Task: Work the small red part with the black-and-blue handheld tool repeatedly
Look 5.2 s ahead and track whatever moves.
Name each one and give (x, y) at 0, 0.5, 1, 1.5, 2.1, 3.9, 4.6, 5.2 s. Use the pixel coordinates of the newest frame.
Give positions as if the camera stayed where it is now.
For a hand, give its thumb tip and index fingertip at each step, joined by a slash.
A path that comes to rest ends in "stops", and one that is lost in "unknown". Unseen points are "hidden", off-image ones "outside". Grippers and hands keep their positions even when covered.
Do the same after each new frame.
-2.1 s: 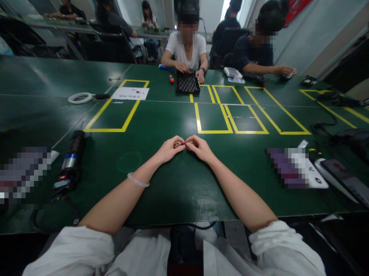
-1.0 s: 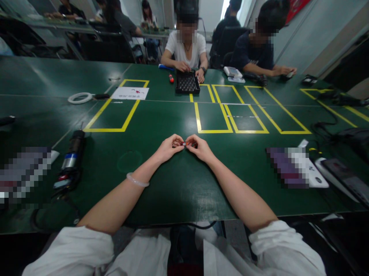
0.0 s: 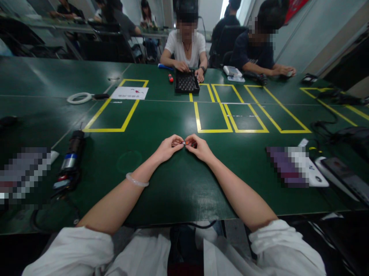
black-and-blue electric screwdriver: (69, 160) (69, 160) (69, 160) (69, 160) (69, 160) (83, 156) (173, 135) (179, 133)
left hand: (184, 145)/(183, 143) (184, 142)/(184, 144) (183, 141)/(185, 144) (185, 144)/(184, 144) (185, 146)/(183, 143) (97, 176)/(91, 155) (177, 157)/(174, 138) (183, 155)/(181, 135)

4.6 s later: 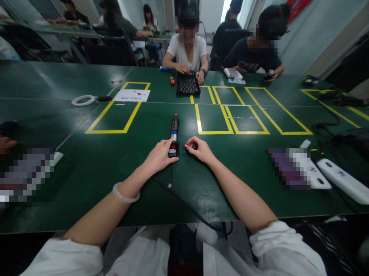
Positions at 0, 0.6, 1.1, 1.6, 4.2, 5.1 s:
black-and-blue electric screwdriver: (174, 136) (180, 134) (181, 133) (181, 133) hidden (70, 164)
small red part: (186, 146) (184, 146) (185, 146) (182, 146) hidden (186, 136)
left hand: (178, 159)/(175, 139) (184, 156)/(182, 137) (189, 148)/(183, 135) (185, 147)/(180, 133) unknown

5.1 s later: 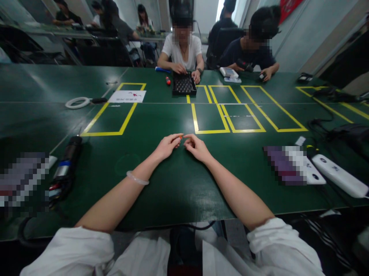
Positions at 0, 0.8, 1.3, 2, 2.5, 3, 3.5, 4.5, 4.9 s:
black-and-blue electric screwdriver: (65, 167) (65, 167) (65, 167) (65, 167) (65, 167) (65, 167) (65, 167) (65, 167) (58, 170)
small red part: (182, 136) (181, 144) (181, 144) (181, 144) (180, 144) stops
left hand: (181, 139)/(183, 136) (180, 145)/(180, 142) (181, 148)/(179, 144) (180, 145)/(180, 144) (179, 144)/(179, 144) (180, 147)/(180, 143) (180, 147)/(179, 144) (143, 164)/(145, 149) (67, 192)/(57, 171)

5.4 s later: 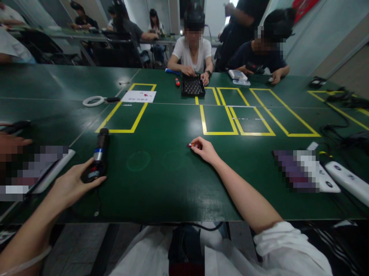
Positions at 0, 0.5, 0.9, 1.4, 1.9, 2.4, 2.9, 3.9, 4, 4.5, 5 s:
black-and-blue electric screwdriver: (99, 154) (175, 138) (188, 132) (188, 132) (189, 132) (166, 143) (98, 159) stops
small red part: (190, 145) (191, 144) (192, 143) (189, 143) (189, 143) (160, 157) (96, 173) (123, 155) (126, 153) (192, 141) (193, 143)
left hand: (102, 175)/(96, 159) (177, 158)/(174, 140) (190, 152)/(187, 135) (191, 149)/(187, 133) (193, 144)/(187, 131) (164, 158)/(159, 143) (103, 172)/(91, 161) unknown

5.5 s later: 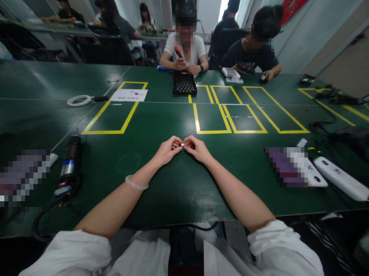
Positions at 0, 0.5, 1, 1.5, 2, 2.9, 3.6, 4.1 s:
black-and-blue electric screwdriver: (69, 166) (69, 166) (69, 166) (69, 166) (69, 166) (69, 166) (63, 168) (83, 161)
left hand: (183, 147)/(182, 144) (183, 147)/(182, 145) (183, 147)/(182, 145) (182, 147)/(182, 144) (182, 143)/(182, 147) (174, 161)/(177, 147) (78, 188)/(70, 165) (95, 179)/(87, 164)

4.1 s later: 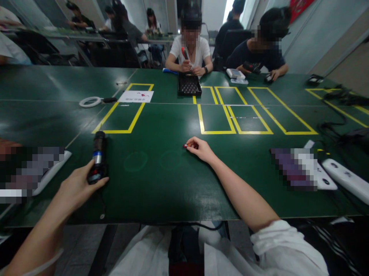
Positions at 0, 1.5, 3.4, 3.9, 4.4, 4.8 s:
black-and-blue electric screwdriver: (97, 157) (184, 133) hidden hidden (91, 154) (91, 154)
small red part: (185, 146) (188, 145) hidden hidden hidden (180, 136)
left hand: (106, 174)/(99, 160) (190, 150)/(184, 134) unknown
right hand: (188, 149)/(187, 146) (194, 145)/(191, 142) stops

